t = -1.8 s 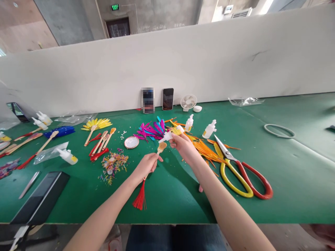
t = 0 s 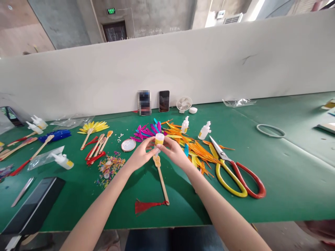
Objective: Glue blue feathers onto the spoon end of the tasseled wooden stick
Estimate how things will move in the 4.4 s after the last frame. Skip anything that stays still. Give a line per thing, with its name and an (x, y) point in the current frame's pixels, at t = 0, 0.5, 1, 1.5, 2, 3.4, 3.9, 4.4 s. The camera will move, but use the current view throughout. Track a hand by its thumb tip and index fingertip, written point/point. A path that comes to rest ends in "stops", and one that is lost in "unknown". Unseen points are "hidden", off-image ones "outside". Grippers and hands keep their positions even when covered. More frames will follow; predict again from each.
left hand: (159, 148)/(158, 138) (163, 147)/(162, 141) (162, 146)/(162, 139) (162, 146)/(162, 139) (164, 178)/(164, 176) (159, 174)/(161, 175) stops
right hand: (157, 145)/(155, 143) (158, 147)/(159, 149) (158, 147)/(161, 150) (157, 146)/(160, 149) (159, 143)/(162, 145) (157, 147)/(161, 147) stops

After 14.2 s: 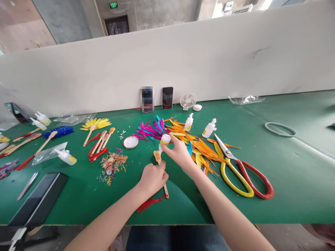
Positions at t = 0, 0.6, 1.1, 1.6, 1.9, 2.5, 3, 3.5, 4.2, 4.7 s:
white glue bottle with yellow label: (164, 142) (164, 141) (173, 134) (183, 128) (194, 127) (210, 125) (169, 135) (175, 128) (192, 123) (150, 150)
left hand: (161, 172)/(164, 169) (161, 171)/(163, 168) (159, 171)/(163, 170) (162, 168)/(165, 171) (160, 166)/(164, 169) (156, 169)/(159, 169) (158, 171)/(161, 171) (159, 170)/(161, 172) (167, 168)/(163, 165) (157, 152)/(152, 140)
right hand: (162, 145)/(163, 143) (160, 145)/(161, 142) (168, 137)/(171, 135) (187, 129)/(186, 130) (189, 128)/(189, 126) (194, 126)/(205, 125) (170, 141)/(177, 141) (180, 132)/(178, 132) (183, 129)/(186, 129) (156, 154)/(158, 155)

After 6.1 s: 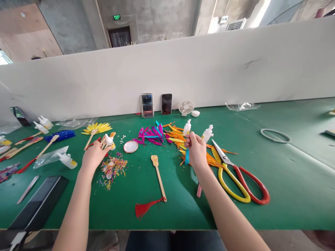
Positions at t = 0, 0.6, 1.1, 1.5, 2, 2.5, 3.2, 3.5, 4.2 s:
white glue bottle with yellow label: (110, 142) (111, 142) (111, 142) (111, 142) (111, 142) (111, 142) (114, 139) (124, 136) (112, 132)
left hand: (110, 147)/(101, 146) (155, 153)/(156, 152) (150, 155)/(151, 161) (135, 164)/(128, 173) (111, 166)/(109, 172) (112, 167)/(108, 173) (112, 142)/(110, 142) (125, 138)/(119, 134) (115, 135)/(116, 132)
right hand: (191, 130)/(188, 138) (158, 151)/(159, 153) (153, 155)/(153, 159) (159, 147)/(161, 153) (164, 142)/(164, 150) (167, 141)/(169, 146) (168, 140)/(169, 146) (165, 141)/(167, 147) (164, 142)/(166, 148)

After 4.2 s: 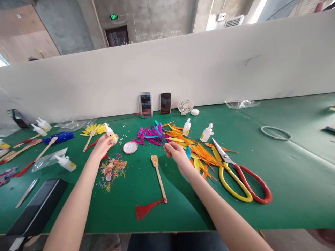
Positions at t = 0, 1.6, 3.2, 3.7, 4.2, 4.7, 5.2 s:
wooden spoon-shaped stick with red tassel: (160, 179) (160, 179) (160, 179) (160, 179) (160, 179) (154, 177) (148, 165)
white glue bottle with yellow label: (111, 134) hidden (110, 145) stops
right hand: (164, 143)/(166, 149) (154, 157)/(156, 159) (159, 155)/(157, 156) (159, 155)/(157, 157) (163, 150)/(161, 152) (164, 149)/(162, 152) (160, 141)/(156, 137)

